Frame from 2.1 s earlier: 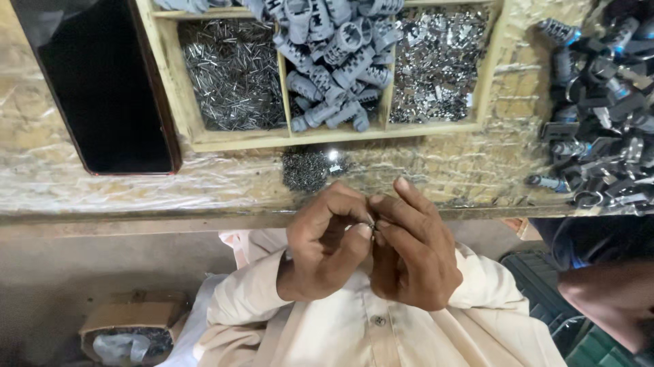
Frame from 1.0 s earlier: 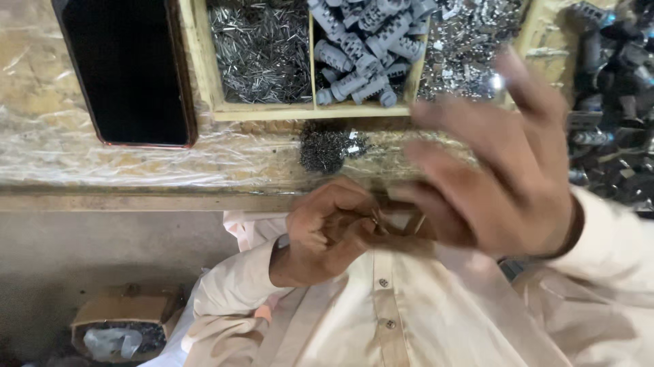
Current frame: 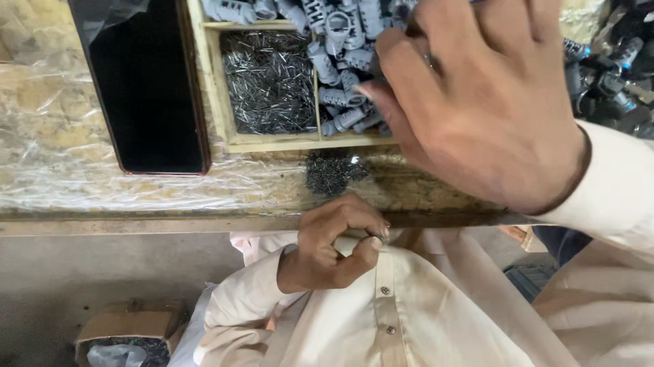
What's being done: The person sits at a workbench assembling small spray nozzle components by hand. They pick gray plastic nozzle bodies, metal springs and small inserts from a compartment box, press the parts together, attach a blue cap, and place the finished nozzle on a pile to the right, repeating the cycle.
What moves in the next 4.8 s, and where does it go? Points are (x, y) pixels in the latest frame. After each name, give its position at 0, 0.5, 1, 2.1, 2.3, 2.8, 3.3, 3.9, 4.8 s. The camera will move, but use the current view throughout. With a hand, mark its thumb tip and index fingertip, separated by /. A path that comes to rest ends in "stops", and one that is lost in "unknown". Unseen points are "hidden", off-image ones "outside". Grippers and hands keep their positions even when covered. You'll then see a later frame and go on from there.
small metal insert with pin: (383, 240) (386, 275) (399, 264) hidden hidden hidden hidden hidden hidden
gray plastic nozzle body: hidden (419, 268) (406, 274) hidden hidden hidden hidden (380, 225) (377, 237)
blue cap: hidden hidden hidden hidden hidden hidden hidden (406, 235) (391, 237)
left hand: (372, 239)/(373, 232) (374, 277)/(377, 274) (386, 273)/(381, 262) (385, 271)/(383, 267) (393, 253)/(388, 252) (392, 240)/(395, 240) (386, 240)/(387, 241) (378, 233)/(377, 228) (364, 238)/(372, 227)
right hand: (424, 127)/(432, 90) (415, 278)/(404, 259) (416, 277)/(409, 248) (466, 110)/(471, 93) (538, 15)/(532, 9) (541, 3)/outside outside (423, 238)/(422, 218) (402, 243)/(412, 223)

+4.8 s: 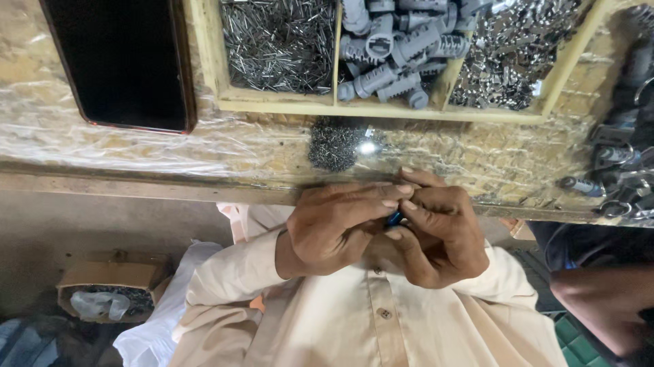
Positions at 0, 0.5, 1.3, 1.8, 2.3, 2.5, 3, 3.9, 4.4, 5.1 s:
gray plastic nozzle body: (380, 217) (397, 281) (373, 223) hidden hidden hidden hidden hidden hidden hidden
blue cap: (393, 218) (413, 290) (384, 227) (395, 230) (395, 239) hidden hidden hidden hidden hidden
bunch of black keys with gray cylinders: hidden hidden (642, 155) (442, 211) (430, 220) (438, 211) hidden hidden hidden hidden
left hand: (365, 217)/(377, 207) (400, 287)/(417, 266) (387, 234)/(393, 214) (392, 238)/(396, 216) (388, 238)/(399, 222) (396, 244)/(407, 225) (386, 236)/(366, 195) (393, 225)/(382, 204) (389, 249)/(382, 217) (397, 273)/(399, 248)
right hand: (402, 224)/(417, 205) (403, 265)/(424, 258) (642, 195)/outside (454, 250)/(415, 207) (438, 264)/(407, 226) (415, 263)/(396, 246) (555, 117)/(557, 63) (568, 74)/(574, 56) (459, 210)/(487, 181) (464, 276)/(477, 285)

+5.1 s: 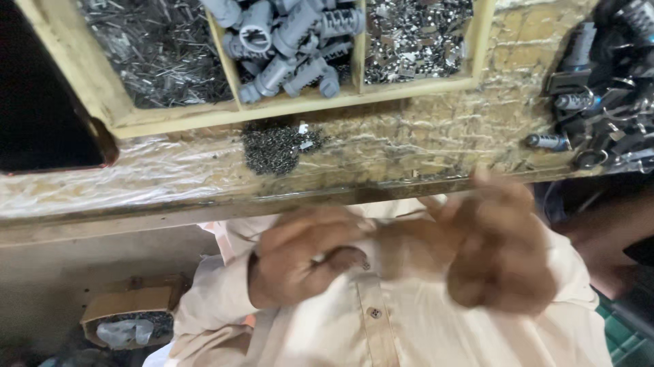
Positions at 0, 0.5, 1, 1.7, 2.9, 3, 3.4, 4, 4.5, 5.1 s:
small metal insert with spring: hidden (368, 248) (373, 243) (379, 236) (339, 231) (346, 225) (340, 227) (365, 231) (369, 227) (370, 223)
left hand: (372, 263)/(370, 237) (359, 265)/(358, 253) (338, 231)/(333, 225) (367, 242)/(363, 232) (338, 240)/(324, 235) (337, 237)/(323, 234) (334, 224)/(326, 222) (351, 237)/(354, 225) (353, 234)/(356, 223) (357, 232)/(358, 221)
right hand: (443, 253)/(457, 260) (392, 160)/(391, 160) (376, 155)/(368, 144) (395, 227)/(397, 224) (360, 230)/(356, 226) (367, 228)/(363, 219) (354, 227)/(350, 217) (376, 226)/(371, 215) (385, 222)/(379, 214) (395, 216)/(394, 208)

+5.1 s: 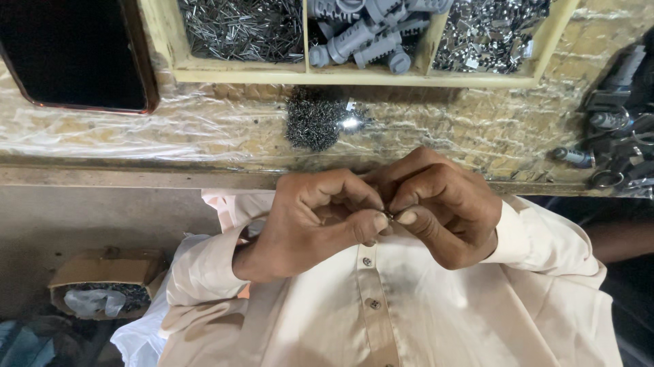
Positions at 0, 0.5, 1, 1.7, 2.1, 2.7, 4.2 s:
small metal insert with spring: (389, 215) (349, 223) (346, 212) (342, 194) (357, 199) (361, 213) (383, 220)
left hand: (377, 222)/(377, 212) (356, 223)/(352, 221) (371, 199)/(373, 187) (343, 194)/(349, 190) (348, 201)/(349, 194) (357, 214)/(358, 207) (374, 223)/(374, 214)
right hand: (414, 212)/(415, 204) (382, 153)/(379, 129) (362, 74)/(338, 39) (412, 167)/(399, 131) (450, 172)/(457, 158) (445, 173)/(453, 158) (415, 214)/(421, 213)

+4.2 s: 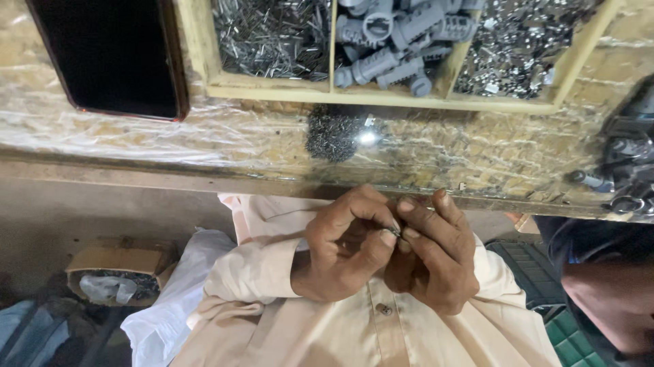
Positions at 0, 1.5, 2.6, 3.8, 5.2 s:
small metal insert with spring: (395, 231) (376, 258) (391, 235) hidden hidden
gray plastic nozzle body: hidden (385, 226) (397, 230) (378, 185) hidden
left hand: (386, 234)/(387, 225) (362, 253)/(366, 243) (383, 239)/(377, 231) (374, 205)/(376, 202) (380, 186)/(378, 184)
right hand: (428, 228)/(434, 228) (392, 242)/(391, 232) (407, 231)/(413, 216) outside outside

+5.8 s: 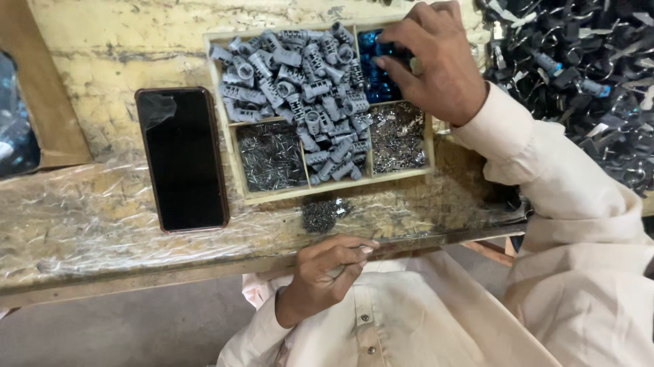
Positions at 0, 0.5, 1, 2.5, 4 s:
blue cap: hidden (391, 251) (374, 267) (362, 270) hidden
left hand: (361, 260)/(360, 259) (351, 268)/(349, 264) (357, 266)/(354, 256) (367, 276)/(364, 260) (381, 279)/(347, 228)
right hand: (385, 60)/(392, 44) (398, 257)/(384, 236) (385, 277)/(388, 257) (587, 119)/(594, 119) (484, 150)/(487, 127)

